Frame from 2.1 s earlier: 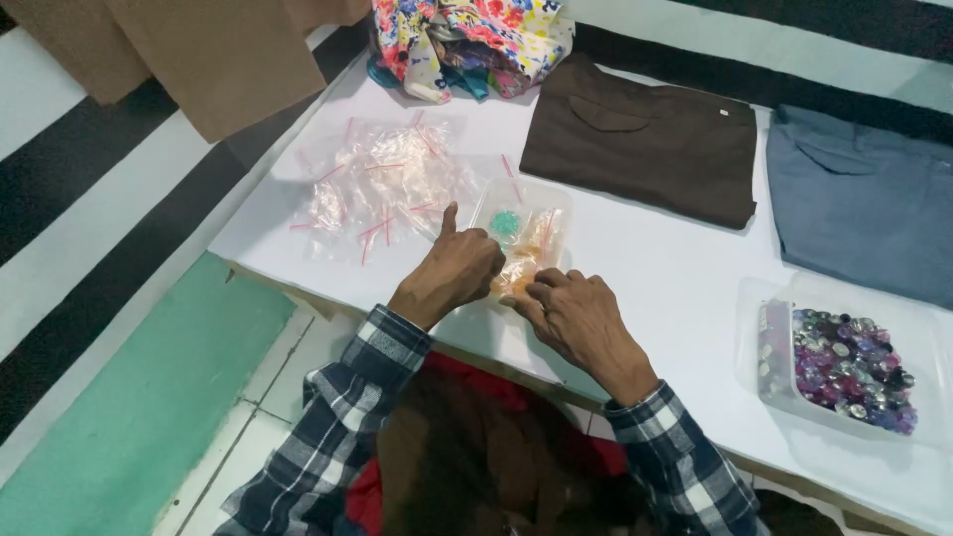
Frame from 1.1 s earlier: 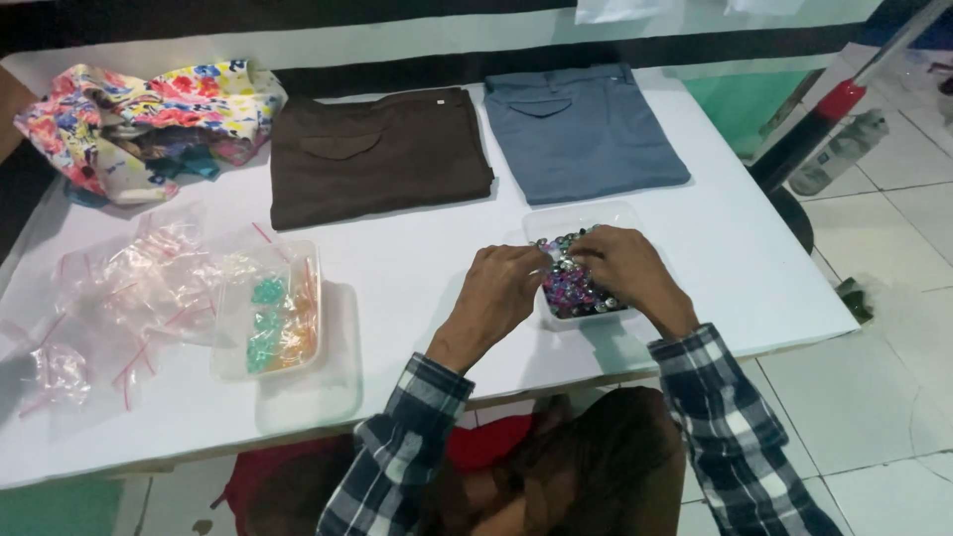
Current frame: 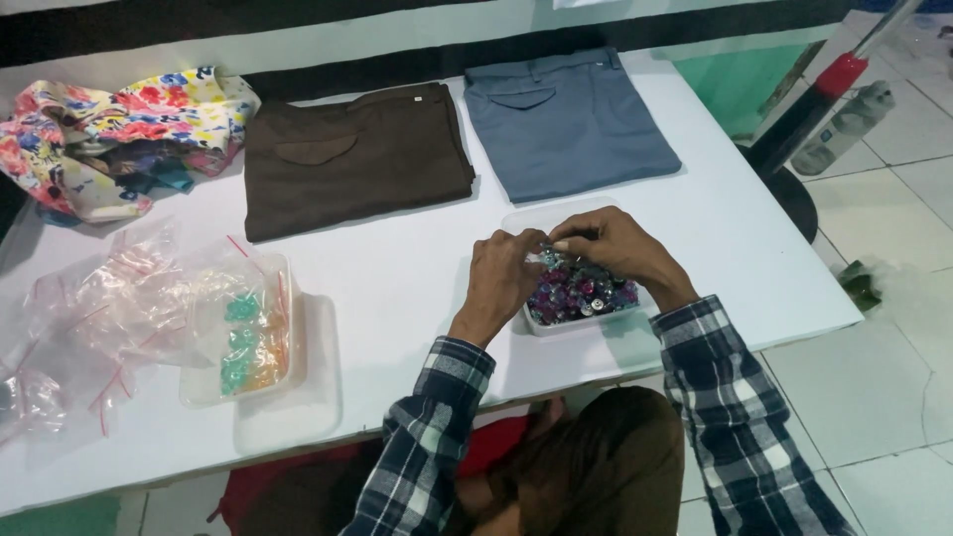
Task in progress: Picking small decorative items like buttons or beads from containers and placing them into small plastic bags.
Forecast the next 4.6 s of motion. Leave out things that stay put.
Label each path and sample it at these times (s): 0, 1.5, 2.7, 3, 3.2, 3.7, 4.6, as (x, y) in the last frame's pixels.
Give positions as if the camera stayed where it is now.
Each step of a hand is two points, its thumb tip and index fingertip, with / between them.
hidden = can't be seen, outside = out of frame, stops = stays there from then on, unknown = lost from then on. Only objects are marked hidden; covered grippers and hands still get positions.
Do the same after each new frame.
left hand: (536, 267)/(545, 240) (534, 259)/(542, 247) (537, 259)/(546, 243) (533, 254)/(540, 245) (515, 249)/(521, 243) (424, 269)/(421, 259) (431, 293)/(431, 272)
right hand: (555, 243)/(542, 237) (554, 259)/(553, 249) (560, 251)/(539, 244) (542, 248)/(528, 247) (529, 242)/(517, 230) (430, 267)/(430, 263) (439, 307)/(433, 288)

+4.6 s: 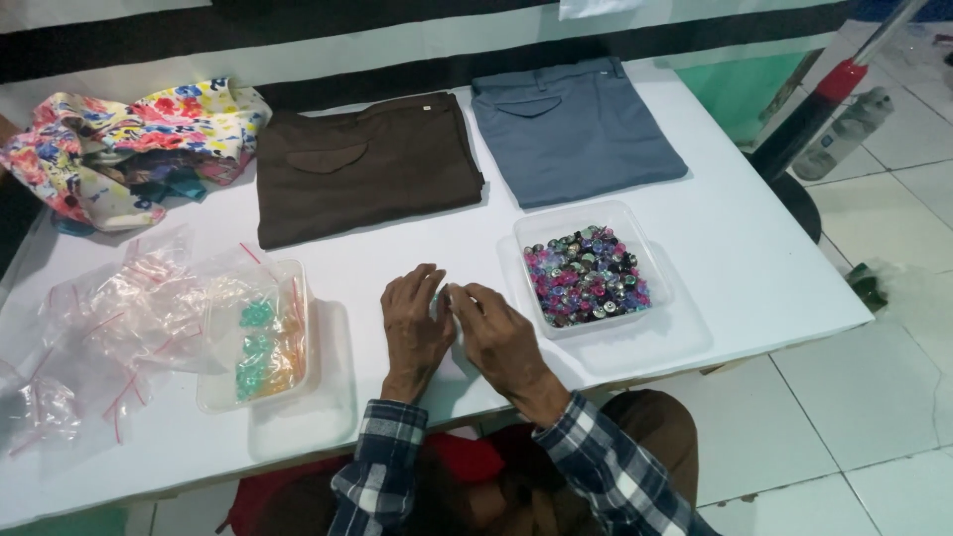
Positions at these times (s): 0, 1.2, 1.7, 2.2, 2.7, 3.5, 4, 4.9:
left hand: (444, 295)/(444, 275) (564, 297)/(577, 296) (563, 293)/(572, 292) (566, 296)/(570, 293) (551, 284)/(567, 266) (543, 258)/(554, 249) (552, 262)/(567, 253) (573, 249)/(584, 243)
right hand: (454, 308)/(448, 289) (601, 243)/(569, 243) (594, 267)/(578, 266) (598, 255)/(585, 240) (600, 241)/(586, 232) (584, 251)/(582, 240) (595, 252)/(590, 246) (596, 257)/(586, 245)

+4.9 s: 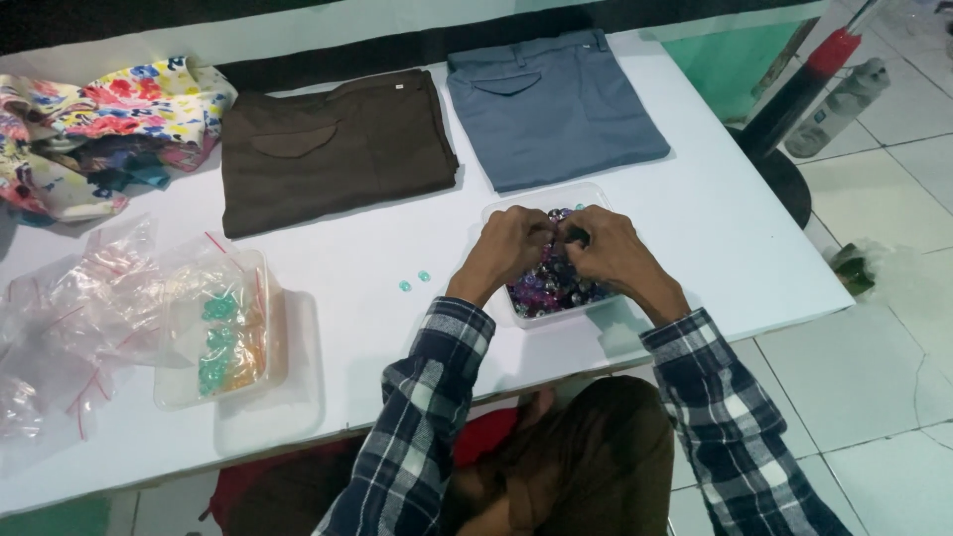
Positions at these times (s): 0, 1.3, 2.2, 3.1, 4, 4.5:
left hand: (545, 236)/(557, 230) (408, 312)/(406, 299) (538, 259)/(556, 255) (536, 250)/(550, 237) (543, 242)/(555, 223) (543, 249)/(556, 233)
right hand: (570, 244)/(561, 232) (420, 313)/(418, 296) (583, 268)/(562, 265) (602, 247)/(582, 239) (582, 233)/(570, 221) (592, 248)/(576, 236)

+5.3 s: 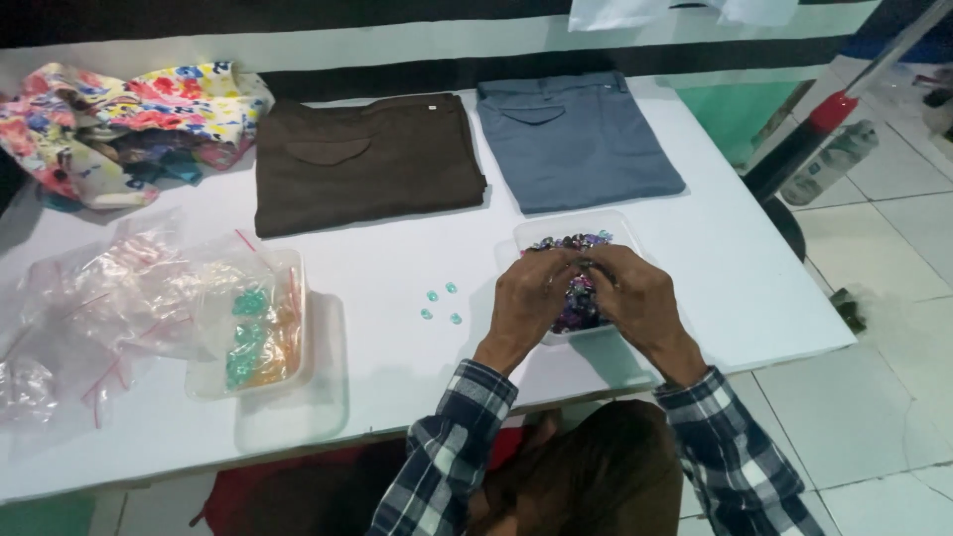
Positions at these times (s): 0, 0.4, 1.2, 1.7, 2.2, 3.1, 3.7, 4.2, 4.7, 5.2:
teal button: hidden (433, 344) (431, 324) hidden hidden hidden hidden hidden hidden hidden
left hand: (573, 271)/(577, 257) (434, 350)/(432, 338) (431, 329)/(417, 299) (432, 328)/(430, 299) (433, 332)/(428, 300) (427, 334)/(429, 302) (424, 333)/(425, 302) (431, 334)/(431, 305) (542, 308)/(548, 287) (566, 301)/(576, 252)
right hand: (588, 270)/(583, 254) (477, 348)/(473, 343) (444, 315)/(451, 287) (443, 314)/(439, 293) (441, 316)/(434, 291) (451, 327)/(445, 296) (450, 324)/(445, 302) (449, 324)/(443, 303) (588, 273)/(584, 267) (594, 264)/(580, 263)

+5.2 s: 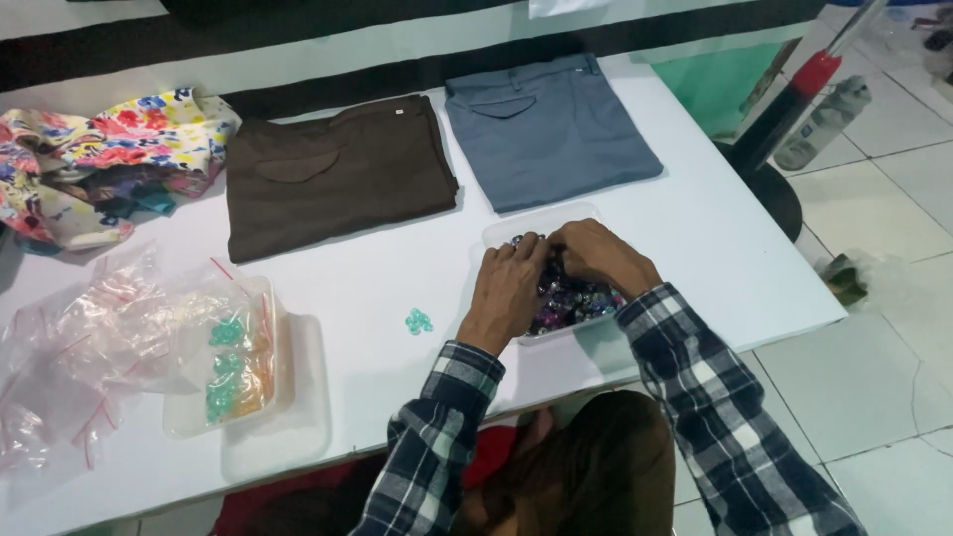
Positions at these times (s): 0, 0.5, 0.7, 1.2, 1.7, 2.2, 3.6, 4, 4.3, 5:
left hand: (541, 295)/(547, 245) (537, 279)/(543, 270) (535, 281)/(540, 271) (524, 267)/(539, 247) (543, 261)/(548, 248) (539, 255)/(545, 242) (527, 261)/(537, 252) (529, 260)/(536, 254) (530, 260)/(536, 253) (540, 262)/(545, 254)
right hand: (568, 255)/(555, 254) (588, 253)/(575, 246) (568, 244)/(563, 237) (556, 253)/(546, 250) (557, 252)/(544, 259) (565, 245)/(559, 240) (577, 244)/(563, 241) (566, 249)/(560, 246) (574, 223)/(562, 216) (566, 253)/(552, 246)

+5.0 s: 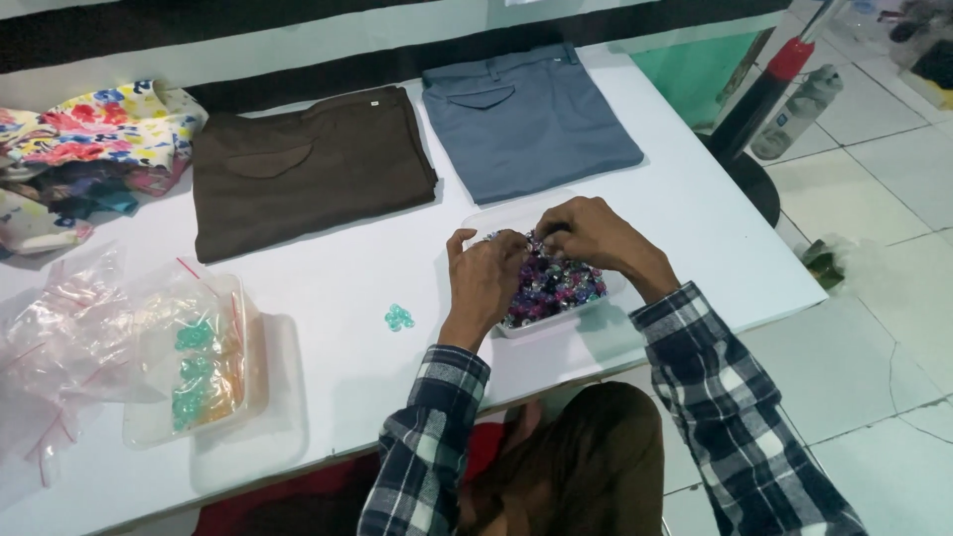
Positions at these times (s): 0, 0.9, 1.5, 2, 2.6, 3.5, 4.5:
left hand: (521, 254)/(526, 246) (521, 260)/(524, 253) (489, 266)/(482, 257) (392, 351)/(390, 341) (386, 352)/(379, 325) stops
right hand: (547, 244)/(532, 237) (543, 252)/(526, 244) (514, 248)/(515, 235) (407, 346)/(406, 333) (398, 345)/(401, 309) (399, 351)/(401, 310) (395, 344)/(403, 310)

